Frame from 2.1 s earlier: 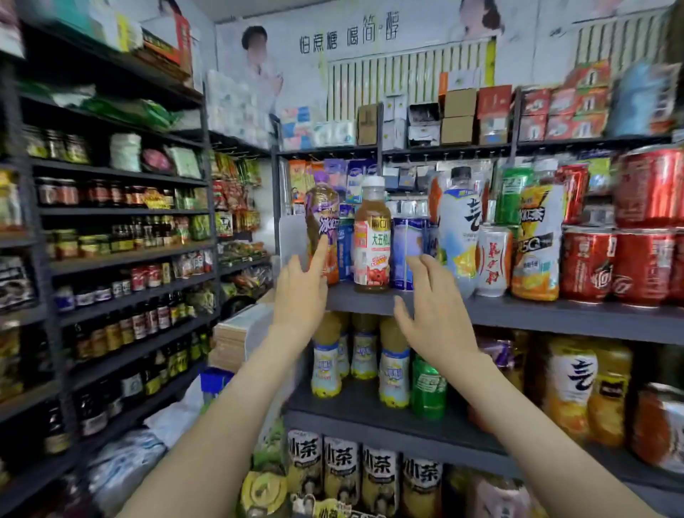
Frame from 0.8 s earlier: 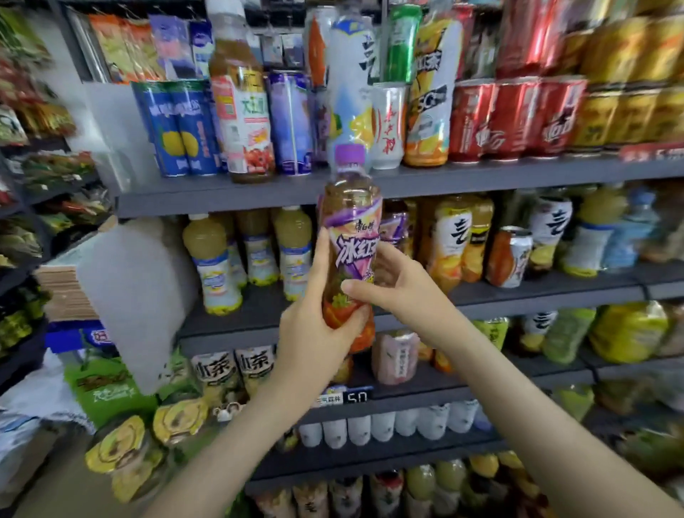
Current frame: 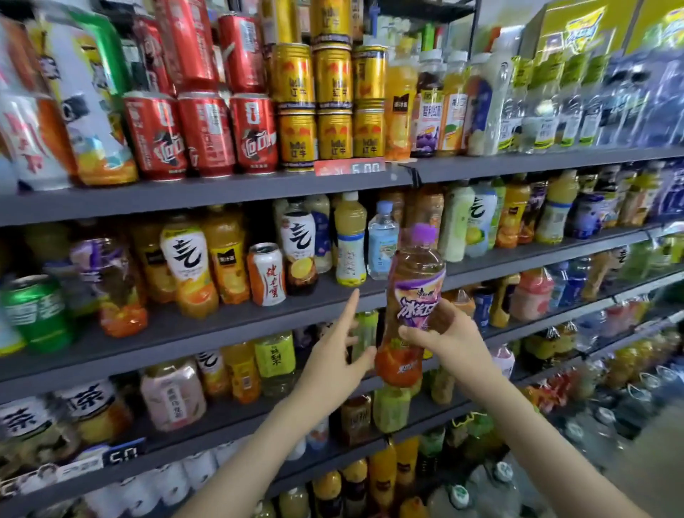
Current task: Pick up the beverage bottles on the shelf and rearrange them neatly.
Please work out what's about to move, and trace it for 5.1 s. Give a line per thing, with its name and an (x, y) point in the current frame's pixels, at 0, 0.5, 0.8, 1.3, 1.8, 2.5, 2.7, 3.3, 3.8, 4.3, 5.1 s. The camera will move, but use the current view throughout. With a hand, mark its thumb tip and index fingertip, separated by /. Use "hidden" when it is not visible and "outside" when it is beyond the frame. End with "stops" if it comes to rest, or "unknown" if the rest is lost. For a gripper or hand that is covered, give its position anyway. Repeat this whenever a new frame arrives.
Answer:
purple-capped iced tea bottle: (411, 308) (527, 234) (573, 219) (653, 200) (654, 208) (557, 204) (548, 205) (558, 206) stops
pale yellow drink bottle with white cap: (557, 206) (557, 206) (557, 206) (557, 206) (558, 206) (556, 217) (545, 225) (541, 251) (471, 277) (259, 337) outside
left hand: (381, 344)/(356, 283) (465, 268)/(456, 227) (503, 258)/(499, 221) (582, 226)/(561, 210) (571, 211)/(552, 207) (575, 223)/(565, 210) (562, 227)/(554, 215) (566, 254)/(539, 238) (500, 295)/(471, 275) (291, 366)/(256, 340) outside
right hand: (396, 327)/(408, 299) (507, 252)/(518, 238) (551, 235)/(560, 224) (631, 216)/(641, 202) (635, 225)/(640, 212) (555, 212)/(557, 199) (546, 213)/(550, 202) (567, 250)/(547, 245) (505, 287)/(500, 273) (297, 364)/(281, 319) outside

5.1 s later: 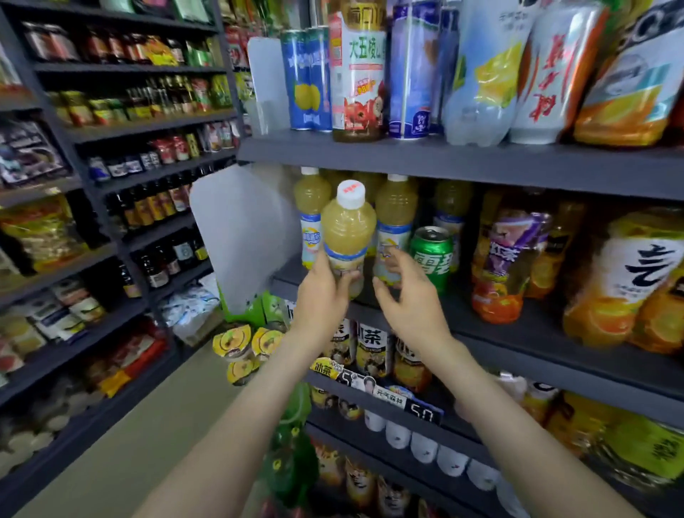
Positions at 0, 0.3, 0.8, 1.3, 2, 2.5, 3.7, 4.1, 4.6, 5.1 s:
pale yellow drink bottle with white cap: (347, 239) (349, 235) (351, 211) (351, 225) stops
hawthorn juice bottle with white cap: (357, 64) (357, 64) (357, 64) (359, 33) outside hidden hidden hidden outside hidden
left hand: (354, 268)/(333, 239) (352, 253)/(337, 242) (354, 201)/(347, 218) (380, 86)/outside outside unknown
right hand: (374, 278)/(386, 243) (379, 271)/(391, 242) (391, 234)/(394, 206) (388, 155)/(381, 123) outside unknown

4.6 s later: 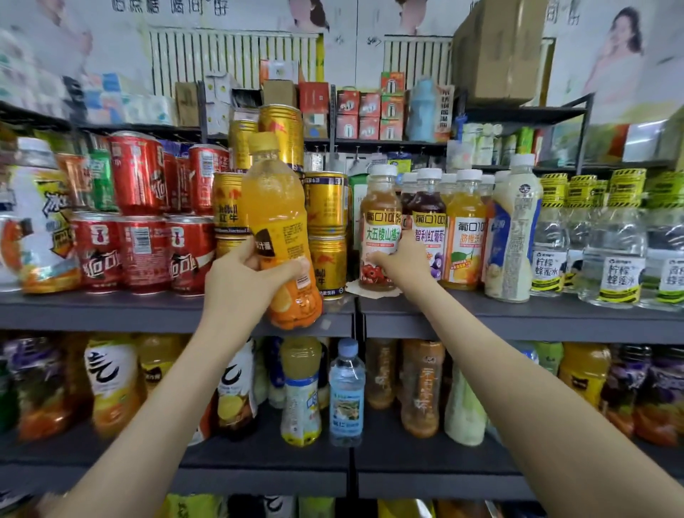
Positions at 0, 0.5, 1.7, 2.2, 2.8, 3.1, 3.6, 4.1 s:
orange juice bottle with yellow cap: (280, 233) (258, 281) outside outside outside (0, 442) (47, 382) (51, 367)
purple-capped iced tea bottle: (39, 387) (39, 387) (39, 387) (39, 387) (41, 368) (68, 371) outside outside
left hand: (306, 260)/(291, 242) (289, 328)/(269, 288) outside outside (12, 400)/(17, 362) (51, 387)/(47, 366) outside outside
right hand: (370, 255)/(389, 242) (298, 312)/(323, 262) outside outside outside outside outside/(42, 383) (9, 394)/(54, 366)

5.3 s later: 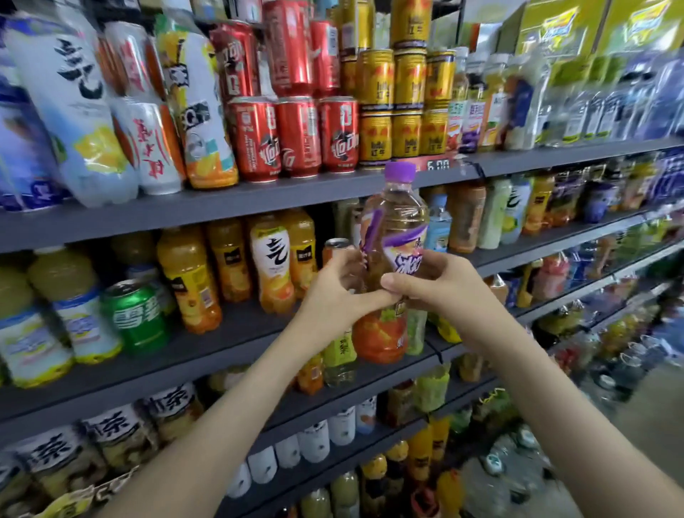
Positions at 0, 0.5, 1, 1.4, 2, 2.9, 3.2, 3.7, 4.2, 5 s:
purple-capped iced tea bottle: (390, 265) (542, 270) (608, 256) outside (661, 202) (631, 192) (635, 200) (606, 202) (566, 200) (539, 199)
orange juice bottle with yellow cap: (539, 201) (539, 201) (539, 201) (539, 201) (539, 201) (539, 201) (539, 201) (533, 195) (569, 197) (568, 214)
left hand: (404, 294)/(377, 256) (565, 288)/(542, 258) (600, 264)/(591, 243) (621, 235)/(614, 226) (611, 210)/(596, 192) (621, 196)/(616, 172) (586, 202)/(573, 196) (542, 206)/(523, 207) (577, 213)/(567, 206) (579, 229)/(566, 218)
right hand: (381, 276)/(387, 260) (558, 272)/(536, 267) (609, 256)/(605, 256) outside/(683, 242) (662, 207)/(654, 205) (643, 199)/(632, 191) (649, 210)/(641, 199) (618, 209)/(609, 201) (579, 202)/(570, 196) (551, 213)/(551, 200)

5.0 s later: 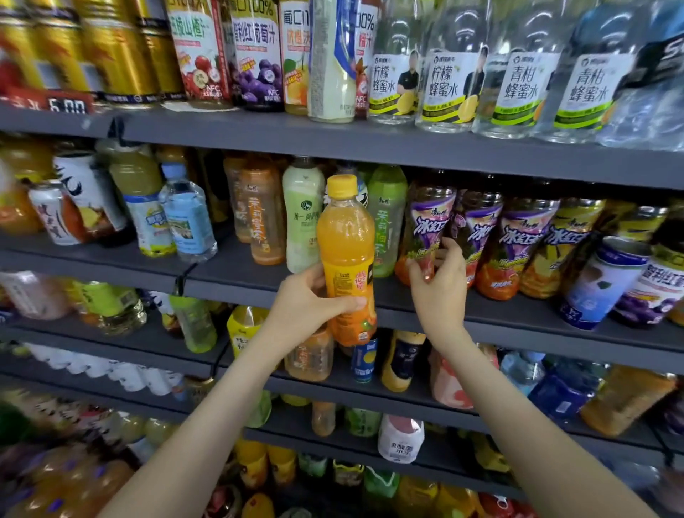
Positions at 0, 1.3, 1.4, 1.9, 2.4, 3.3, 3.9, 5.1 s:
orange juice bottle with yellow cap: (347, 262) outside outside outside outside outside outside outside
left hand: (362, 300)/(356, 270) outside outside outside outside outside outside outside
right hand: (410, 260)/(440, 238) outside outside outside outside outside outside outside

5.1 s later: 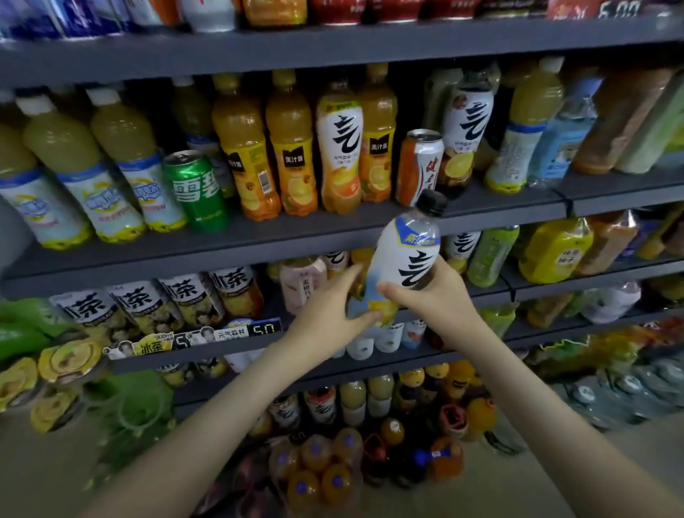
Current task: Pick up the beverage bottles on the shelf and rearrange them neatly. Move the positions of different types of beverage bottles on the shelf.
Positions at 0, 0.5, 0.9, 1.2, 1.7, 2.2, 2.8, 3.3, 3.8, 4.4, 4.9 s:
white and blue sparkling water bottle with black cap: (401, 260) (514, 308) (449, 317) (396, 310) (366, 302) (375, 309) (311, 290) (274, 275) (270, 279) stops
large pink peach oolong tea bottle: (303, 283) (303, 283) (303, 283) (303, 283) (304, 281) (303, 268) (219, 331) (196, 337) (225, 334) (284, 350) (396, 366)
left hand: (384, 310)/(371, 259) (431, 342)/(410, 327) (367, 357)/(348, 343) (288, 333)/(270, 319) (310, 302)/(279, 276) (330, 279)/(278, 265) (243, 336)/(179, 339) (213, 338)/(146, 339) (231, 316)/(185, 313) (281, 322)/(264, 308) (393, 361)/(390, 338)
right hand: (378, 285)/(394, 254) (496, 323)/(507, 297) (438, 338)/(444, 306) (383, 329)/(392, 298) (348, 315)/(368, 292) (357, 317)/(379, 297) (299, 304)/(315, 279) (263, 287)/(279, 271) (204, 373)/(228, 309) (269, 361)/(293, 328) (401, 376)/(404, 352)

